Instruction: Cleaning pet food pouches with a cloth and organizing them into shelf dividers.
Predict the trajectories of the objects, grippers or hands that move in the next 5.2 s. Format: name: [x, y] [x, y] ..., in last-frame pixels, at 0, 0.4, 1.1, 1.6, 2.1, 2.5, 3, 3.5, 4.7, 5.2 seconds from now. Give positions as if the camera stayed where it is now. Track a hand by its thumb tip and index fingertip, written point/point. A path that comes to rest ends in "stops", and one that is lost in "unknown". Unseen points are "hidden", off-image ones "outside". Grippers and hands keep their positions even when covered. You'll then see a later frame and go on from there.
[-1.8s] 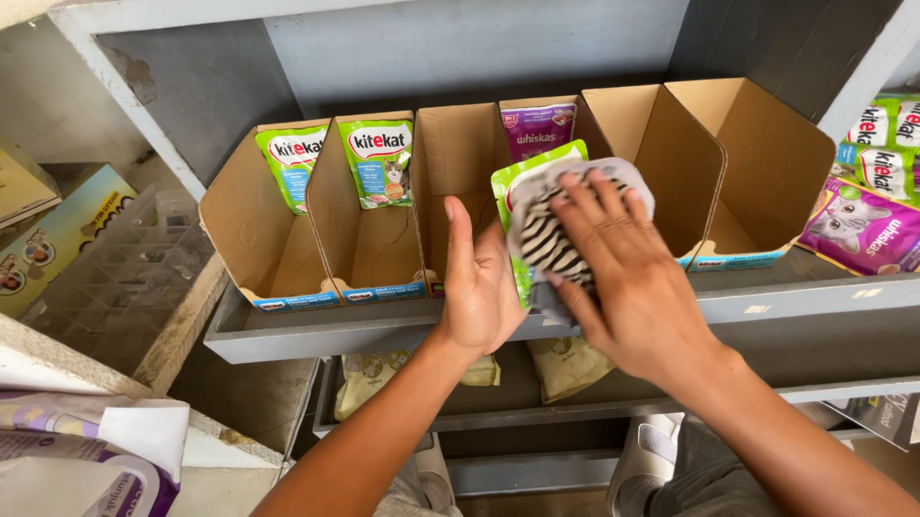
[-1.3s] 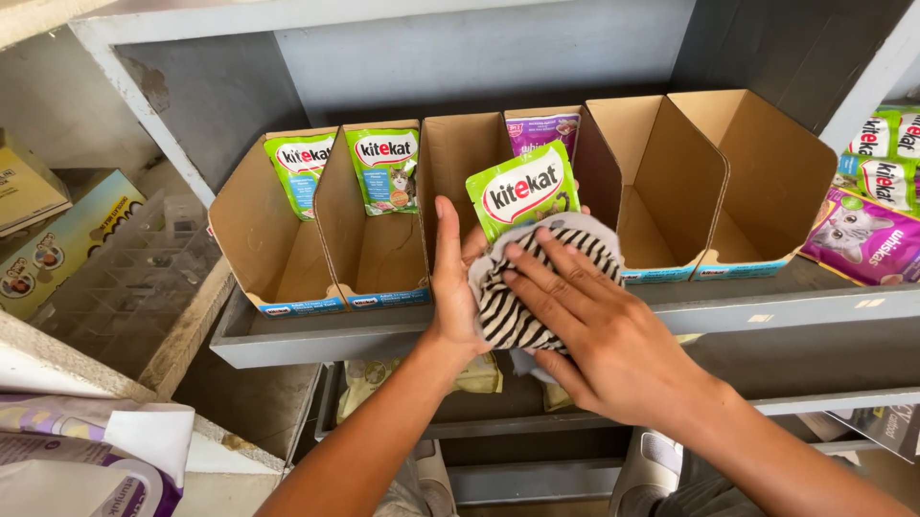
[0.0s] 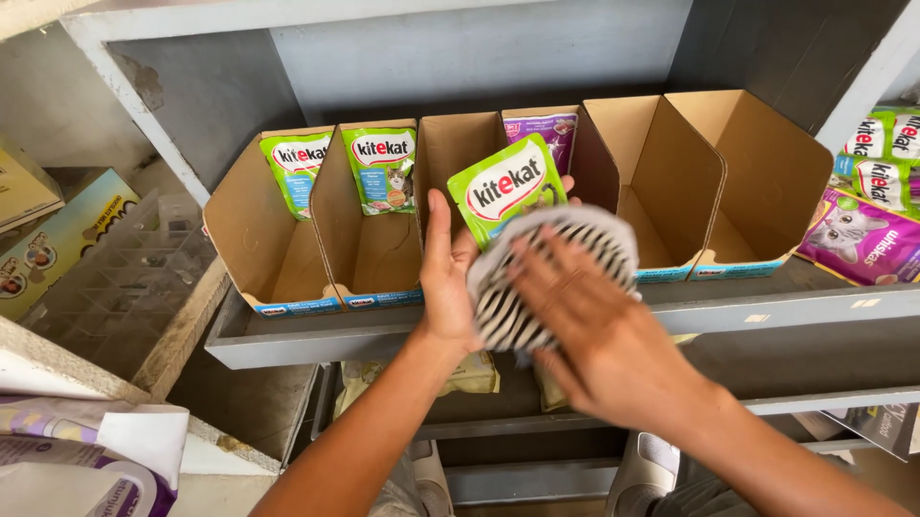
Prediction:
green Kitekat cat food pouch: [517, 205] [517, 204] [517, 203] [504, 198] [507, 202] [490, 197] [500, 198] [500, 193] [499, 195] [495, 201]
black and white striped cloth: [551, 279] [540, 280] [545, 265] [567, 260] [543, 301] [551, 284] [545, 299] [558, 272] [548, 290] [573, 255]
left hand: [426, 197]/[544, 178] [428, 195]/[546, 176] [431, 200]/[538, 174] [417, 192]/[531, 158] [463, 191]/[527, 157] [446, 189]/[514, 152] [454, 191]/[521, 154] [460, 194]/[524, 152] [451, 188]/[520, 151] [450, 192]/[524, 154]
right hand: [537, 346]/[514, 267] [541, 340]/[516, 263] [549, 328]/[524, 249] [550, 332]/[533, 252] [540, 362]/[517, 284] [548, 347]/[530, 269] [538, 364]/[517, 283] [563, 335]/[534, 249] [552, 351]/[519, 274] [568, 322]/[543, 243]

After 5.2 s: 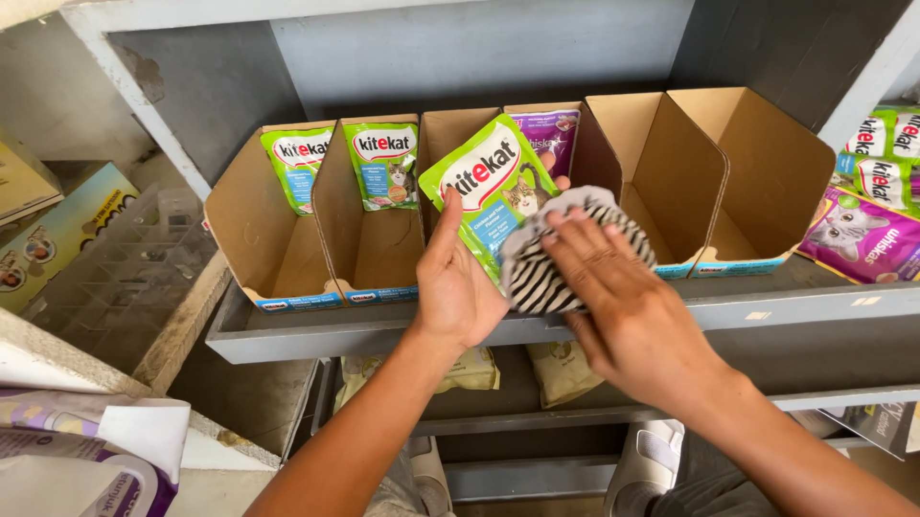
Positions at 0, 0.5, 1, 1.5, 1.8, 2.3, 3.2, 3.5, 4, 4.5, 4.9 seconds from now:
green Kitekat cat food pouch: [497, 200] [499, 205] [533, 203] [526, 211] [546, 187] [563, 182] [537, 253] [528, 244] [557, 195] [532, 260] [527, 202]
black and white striped cloth: [575, 254] [621, 222] [544, 292] [580, 236] [561, 246] [576, 246] [588, 233] [590, 229] [559, 272] [578, 233] [572, 243]
left hand: [453, 190]/[527, 152] [457, 193]/[514, 161] [430, 198]/[549, 181] [451, 204]/[561, 195] [453, 207]/[565, 202] [477, 216]/[576, 208] [480, 215]/[577, 208] [472, 213]/[576, 199] [468, 215]/[569, 216] [475, 215]/[576, 210] [439, 204]/[549, 194]
right hand: [570, 321]/[545, 241] [598, 284]/[599, 200] [542, 351]/[506, 276] [576, 298]/[564, 218] [554, 309]/[538, 228] [550, 320]/[538, 235] [561, 295]/[565, 207] [566, 292]/[568, 206] [544, 339]/[529, 253] [565, 301]/[558, 213] [556, 311]/[551, 226]

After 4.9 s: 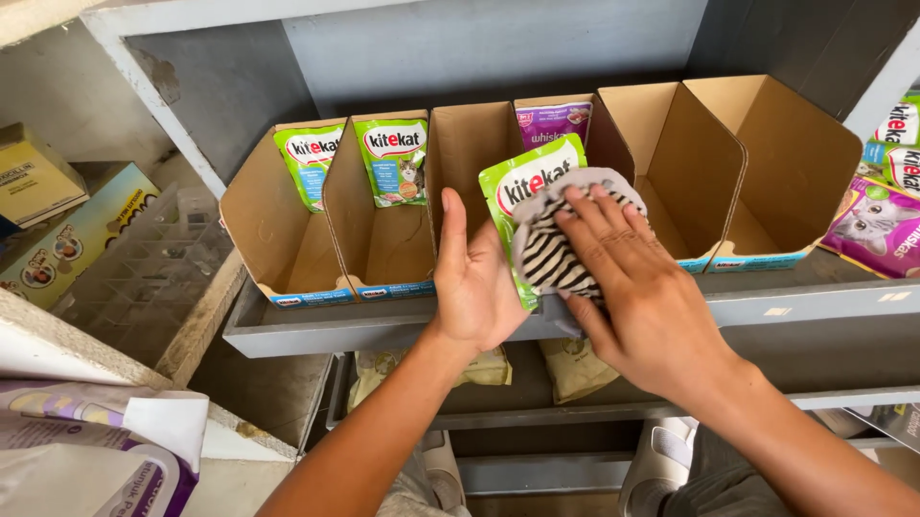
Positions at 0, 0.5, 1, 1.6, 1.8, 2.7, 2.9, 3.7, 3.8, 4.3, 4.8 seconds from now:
green Kitekat cat food pouch: [532, 198] [558, 191] [510, 199] [502, 197] [524, 201] [560, 209] [563, 176] [548, 222] [596, 178] [551, 211] [591, 179]
black and white striped cloth: [578, 238] [561, 274] [546, 281] [624, 228] [642, 245] [691, 226] [572, 260] [616, 226] [589, 261] [607, 231] [584, 261]
left hand: [444, 201]/[554, 189] [468, 206]/[581, 203] [430, 189]/[527, 155] [431, 179]/[511, 136] [453, 185]/[535, 143] [517, 216]/[566, 185] [494, 223]/[563, 203] [493, 231]/[590, 197] [494, 227]/[585, 188] [482, 225]/[589, 194] [490, 232]/[582, 209]
right hand: [562, 308]/[557, 221] [549, 336]/[532, 251] [557, 345]/[519, 267] [625, 251]/[620, 205] [638, 233]/[631, 265] [632, 257]/[679, 191] [545, 327]/[542, 237] [578, 297]/[579, 202] [562, 329]/[551, 234] [581, 294]/[580, 207] [559, 333]/[551, 237]

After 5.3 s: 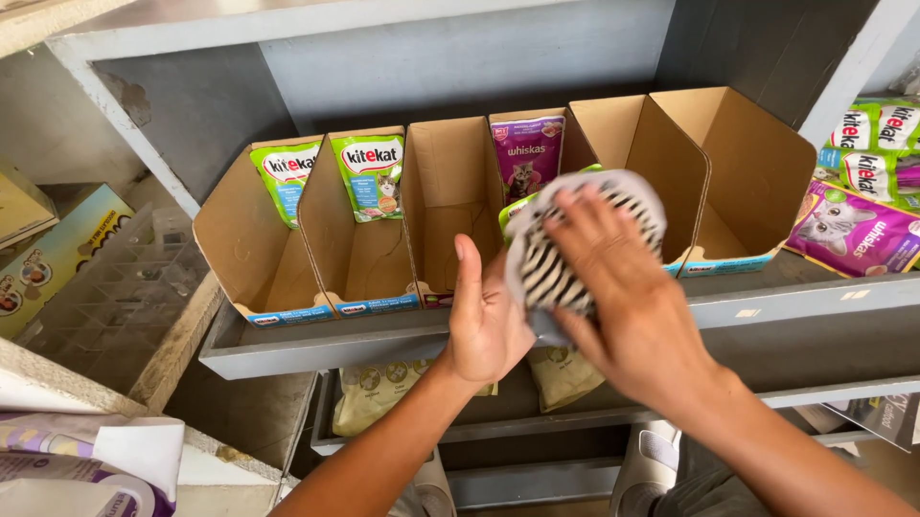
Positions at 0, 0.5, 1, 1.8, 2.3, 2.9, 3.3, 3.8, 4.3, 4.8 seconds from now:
green Kitekat cat food pouch: [520, 211] [542, 191] [536, 191] [470, 230] [531, 177] [520, 191] [541, 189] [506, 205] [516, 192] [516, 181]
black and white striped cloth: [582, 244] [557, 260] [546, 253] [531, 204] [526, 253] [527, 278] [533, 268] [553, 241] [528, 280] [529, 246]
left hand: [462, 242]/[562, 210] [448, 241]/[542, 214] [442, 236]/[546, 214] [398, 222]/[507, 185] [428, 222]/[523, 200] [419, 224]/[521, 215] [438, 225]/[528, 212] [411, 218]/[524, 204] [411, 221]/[518, 214] [417, 223]/[529, 209]
right hand: [554, 318]/[546, 226] [531, 329]/[525, 236] [536, 318]/[525, 229] [502, 275]/[494, 191] [511, 319]/[496, 235] [516, 335]/[501, 251] [517, 334]/[497, 247] [523, 308]/[528, 219] [518, 343]/[499, 255] [523, 313]/[509, 224]

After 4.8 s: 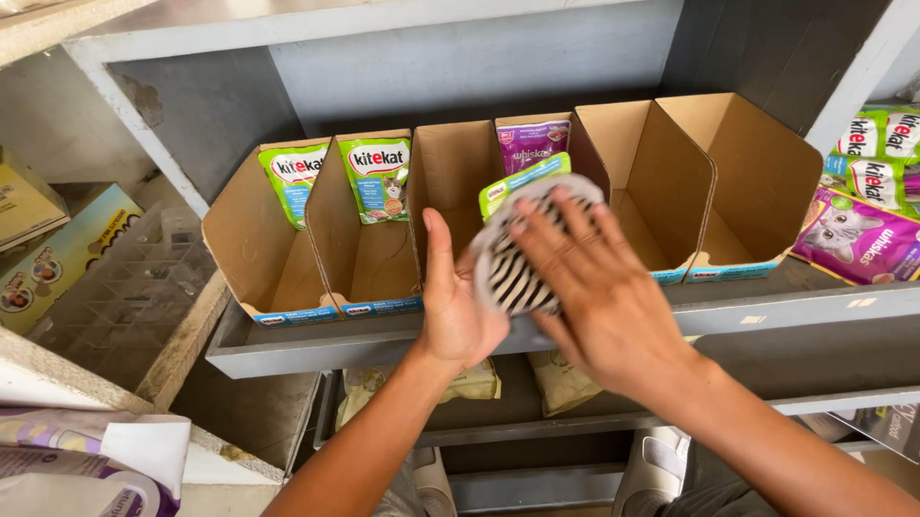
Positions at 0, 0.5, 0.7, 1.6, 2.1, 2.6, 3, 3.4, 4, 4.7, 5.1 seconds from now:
green Kitekat cat food pouch: [525, 182] [523, 187] [505, 190] [511, 200] [508, 199] [507, 200] [514, 189] [508, 205] [496, 201] [510, 201] [507, 202]
black and white striped cloth: [538, 247] [538, 264] [534, 263] [551, 259] [524, 285] [547, 247] [537, 268] [526, 294] [527, 287] stops
left hand: [426, 223]/[538, 210] [416, 221]/[524, 221] [398, 212]/[521, 200] [408, 215]/[528, 199] [406, 218]/[517, 205] [408, 215]/[526, 199] [409, 218]/[521, 211] [402, 214]/[520, 199] [438, 208]/[517, 188] [463, 212]/[541, 195] [462, 215]/[535, 201]
right hand: [530, 314]/[518, 225] [525, 332]/[504, 251] [533, 333]/[504, 260] [529, 326]/[526, 235] [532, 342]/[505, 249] [532, 315]/[515, 224] [526, 338]/[495, 254] [530, 358]/[490, 287] [525, 354]/[494, 271] [526, 347]/[507, 261] [527, 347]/[503, 262]

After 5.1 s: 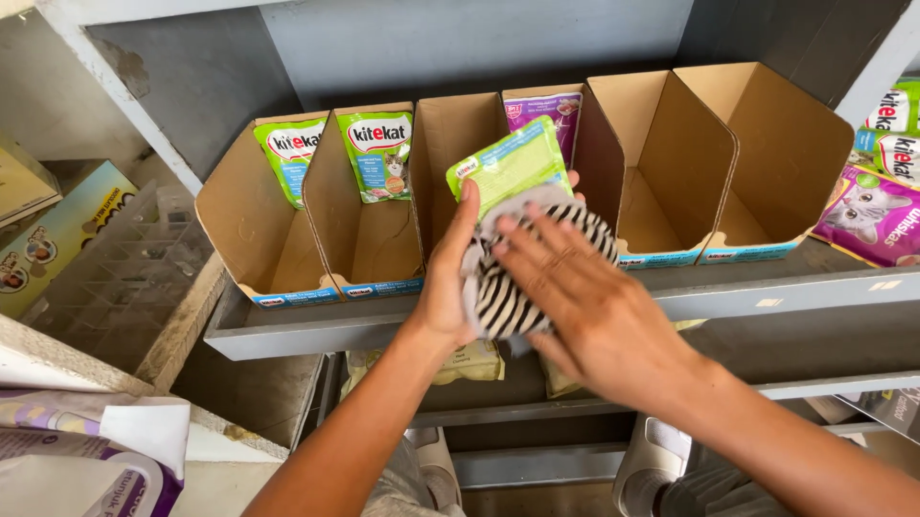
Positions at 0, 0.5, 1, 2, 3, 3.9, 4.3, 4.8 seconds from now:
green Kitekat cat food pouch: [513, 175] [504, 179] [510, 180] [495, 179] [484, 171] [481, 179] [477, 170] [509, 167]
left hand: [465, 188]/[542, 174] [453, 180]/[538, 161] [461, 186]/[535, 166] [442, 183]/[512, 162] [420, 176]/[480, 152] [412, 179]/[471, 150] [408, 176]/[476, 148] [418, 182]/[536, 159]
right hand: [532, 328]/[509, 238] [533, 330]/[528, 234] [528, 328]/[509, 235] [531, 335]/[504, 242] [536, 332]/[497, 249] [537, 337]/[507, 250] [541, 331]/[502, 241] [536, 322]/[494, 247]

